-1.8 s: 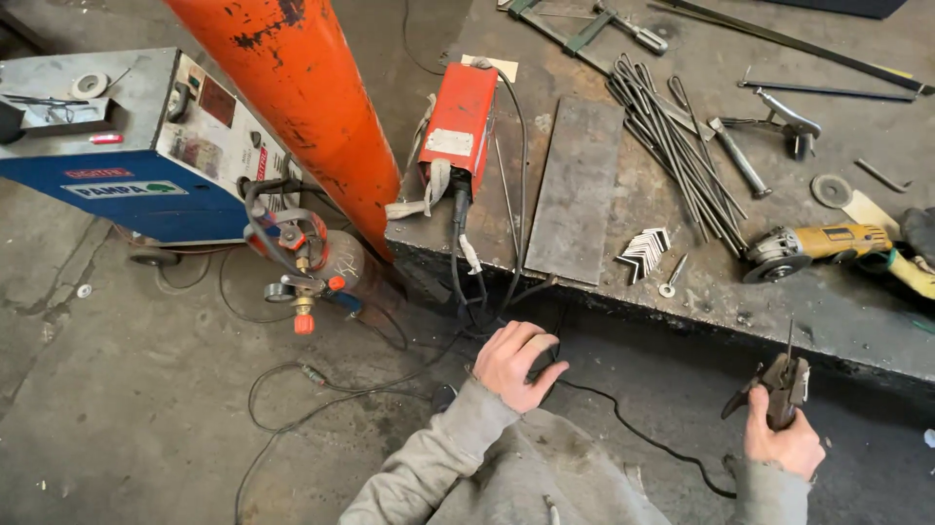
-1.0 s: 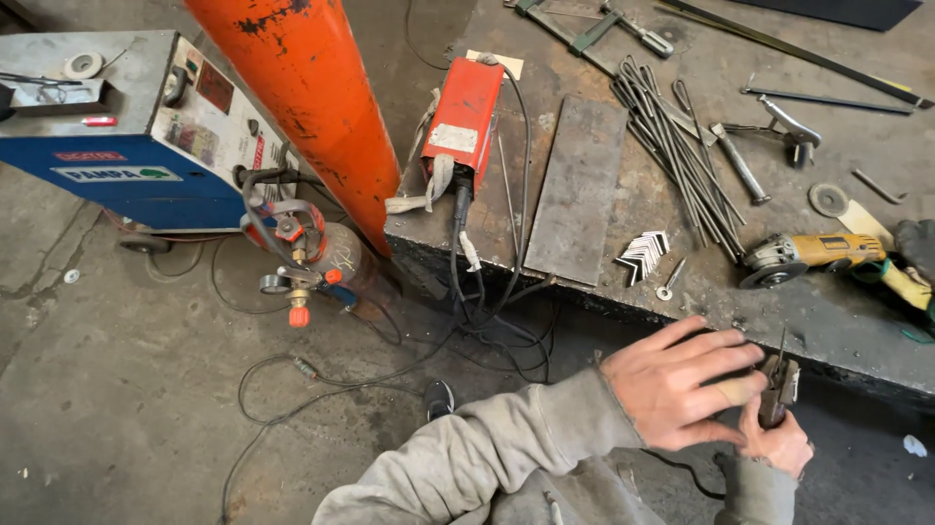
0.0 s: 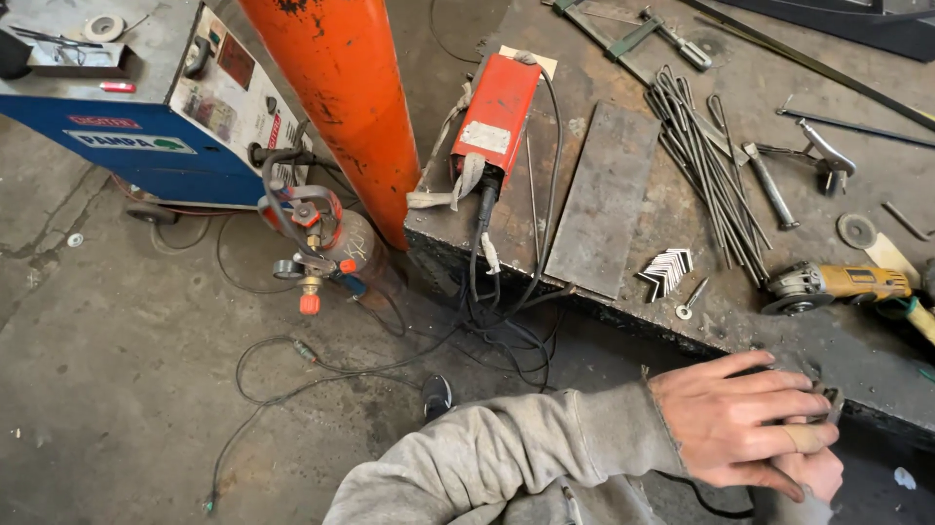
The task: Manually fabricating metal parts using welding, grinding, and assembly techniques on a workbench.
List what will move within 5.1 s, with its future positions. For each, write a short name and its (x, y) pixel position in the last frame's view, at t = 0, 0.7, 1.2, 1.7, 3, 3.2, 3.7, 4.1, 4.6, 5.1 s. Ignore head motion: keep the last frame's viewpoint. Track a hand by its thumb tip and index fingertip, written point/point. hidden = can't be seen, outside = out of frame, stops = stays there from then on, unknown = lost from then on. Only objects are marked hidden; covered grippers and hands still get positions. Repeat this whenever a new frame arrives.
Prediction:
welding electrode holder: (824, 405) (821, 417) (814, 440) (833, 473) (802, 408) (799, 400) (815, 426) (789, 416) (789, 423) (819, 428)
left hand: (788, 496)/(830, 435) (776, 523)/(819, 468) outside outside outside outside outside outside (613, 466)/(612, 440) (465, 218)/(438, 198)
right hand: (799, 449)/(795, 464) (802, 397)/(784, 418) (810, 437)/(787, 461) (857, 473)/(835, 483) unknown

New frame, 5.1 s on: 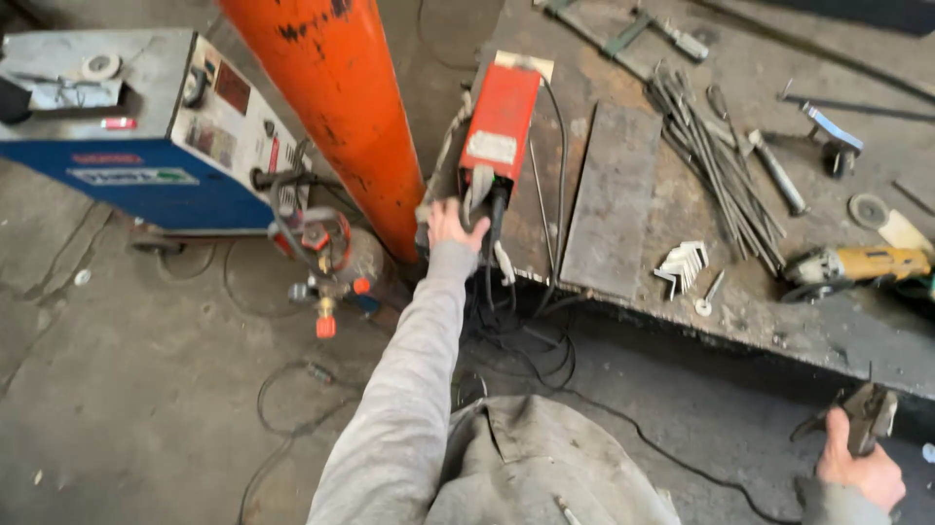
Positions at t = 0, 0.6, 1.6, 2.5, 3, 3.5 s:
welding electrode holder: (865, 419) (873, 418) (815, 384) (595, 227) (581, 228) (551, 254)
grey fabric welder strap: (475, 190) (485, 155) (482, 135) (461, 151) stops
left hand: (484, 222)/(455, 203) (473, 111)/(457, 83) (490, 137)/(470, 136) (428, 378)/(407, 370) (427, 400)/(409, 392) (281, 420)/(264, 418)
right hand: (834, 431)/(852, 450) (843, 436)/(856, 456) (788, 389)/(803, 418) (594, 259)/(608, 221) (579, 263)/(616, 229) (382, 362)/(388, 321)

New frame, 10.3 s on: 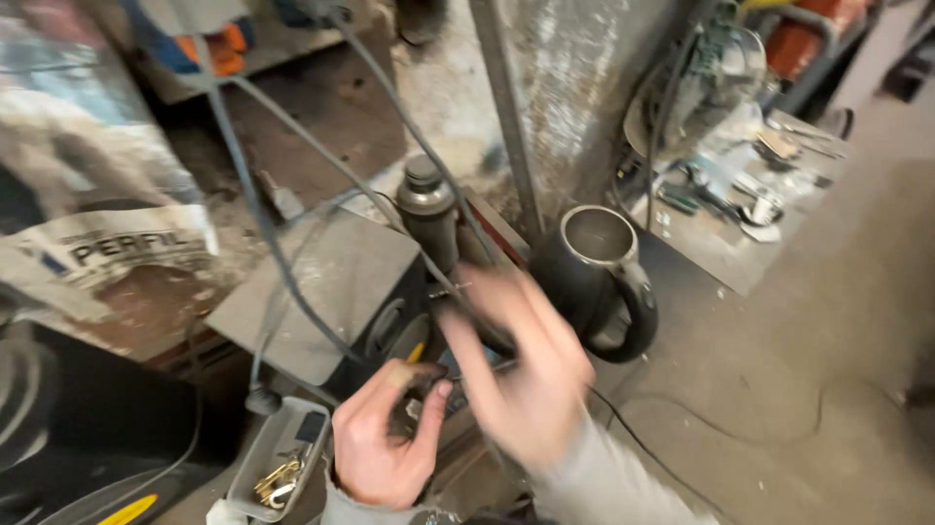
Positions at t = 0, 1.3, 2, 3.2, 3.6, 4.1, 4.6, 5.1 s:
black electric kettle: (592, 280) (592, 280) (592, 280) (592, 280) (570, 314) (586, 309) (585, 310) (602, 308)
thick grey power cable: (460, 197) (494, 351) (480, 386) (434, 416) (464, 405) (496, 403) (469, 401) (377, 400)
left hand: (445, 388)/(438, 378) (540, 445)/(525, 434) (510, 414)/(515, 410) (433, 448)/(449, 441) (468, 434)/(479, 432) (505, 424)/(512, 427) (475, 423)/(485, 422) (375, 432)/(390, 421)
right hand: (461, 314)/(477, 273) (597, 464)/(601, 460) (589, 482)/(590, 464) (572, 462)/(591, 414) (606, 329)/(588, 323) (628, 321)/(608, 317) (622, 331)/(603, 318) (640, 329)/(620, 324)

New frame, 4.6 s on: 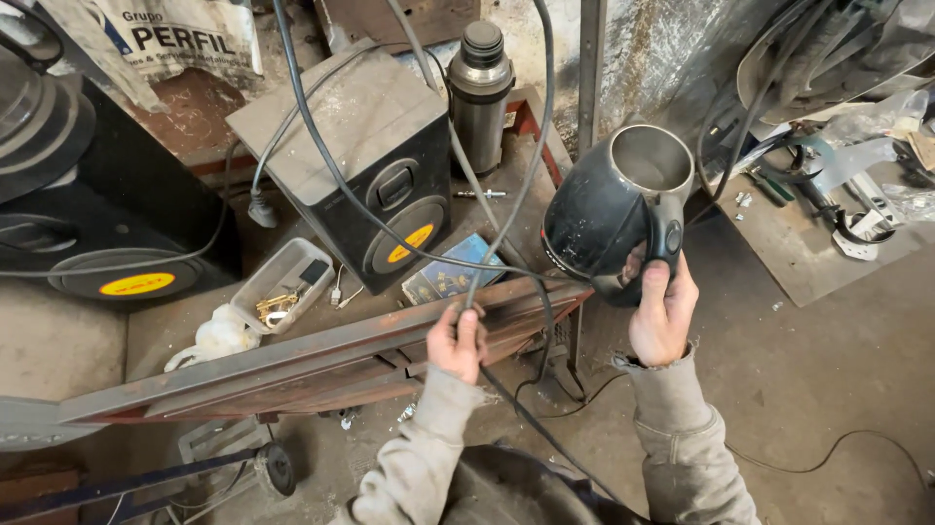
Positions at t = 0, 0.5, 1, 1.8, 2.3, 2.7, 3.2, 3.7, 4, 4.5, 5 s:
black electric kettle: (619, 211) (640, 218) (670, 223) (679, 225) (672, 230) (670, 232) (675, 229) (673, 220) (673, 221) (674, 222) (663, 220)
thick grey power cable: (472, 289) (377, 245) (291, 66) (359, 68) (360, 93) (355, 100) (352, 148) (346, 145) (355, 183) (357, 194) (349, 180)
small dusty black speaker: (358, 160) (358, 160) (358, 160) (358, 160) (358, 160) (426, 141) (437, 149) (430, 147) (438, 163) (480, 210) (480, 210)
left hand: (472, 312)/(481, 316) (366, 273)/(385, 270) (251, 95)/(285, 108) (334, 103)/(334, 98) (337, 142)/(341, 142) (332, 156)/(335, 164) (348, 168)/(356, 163) (350, 189)/(384, 203) (381, 229)/(369, 218) (382, 227)/(369, 217) (349, 210)/(337, 187)
right hand: (655, 261)/(640, 245) (676, 266)/(657, 257) (709, 270)/(687, 263) (720, 273)/(698, 270) (715, 281)/(691, 277) (713, 283)/(689, 281) (718, 278)/(693, 275) (722, 270)/(697, 272) (722, 268)/(698, 265) (720, 272)/(698, 268) (708, 265)/(689, 257)

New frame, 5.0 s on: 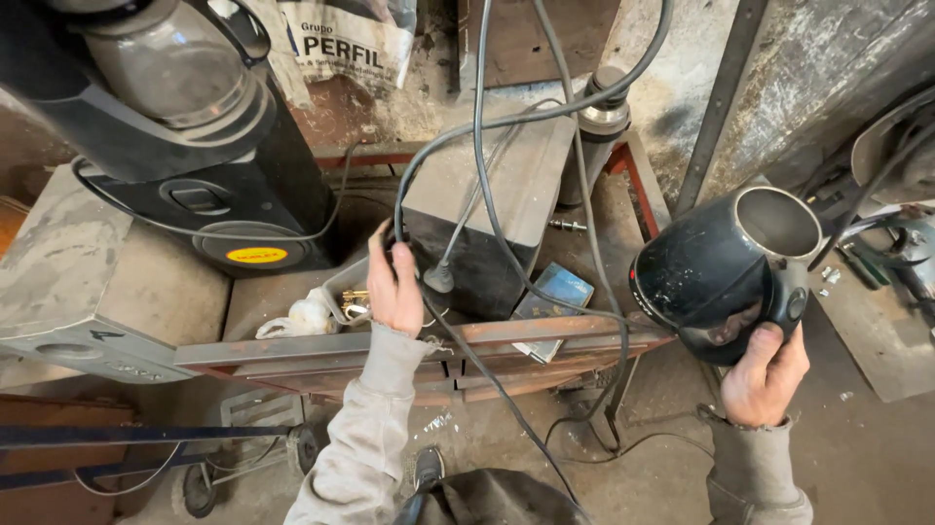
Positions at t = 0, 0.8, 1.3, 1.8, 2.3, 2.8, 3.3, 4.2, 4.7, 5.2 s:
black electric kettle: (723, 273) (730, 278) (728, 271) (724, 257) (702, 241) (702, 241) (702, 241) hidden hidden hidden
thick grey power cable: (399, 204) outside (489, 428) (366, 176) (488, 412) (482, 406) (469, 383) hidden hidden hidden
left hand: (400, 244)/(390, 221) (627, 38)/outside outside outside outside outside unknown
right hand: (772, 319)/(751, 307) (741, 322)/(723, 315) (725, 319)/(710, 313) (705, 313)/(704, 310) (713, 341)/(729, 319) (718, 370)/(746, 344) (738, 440)/(762, 432) outside outside unknown

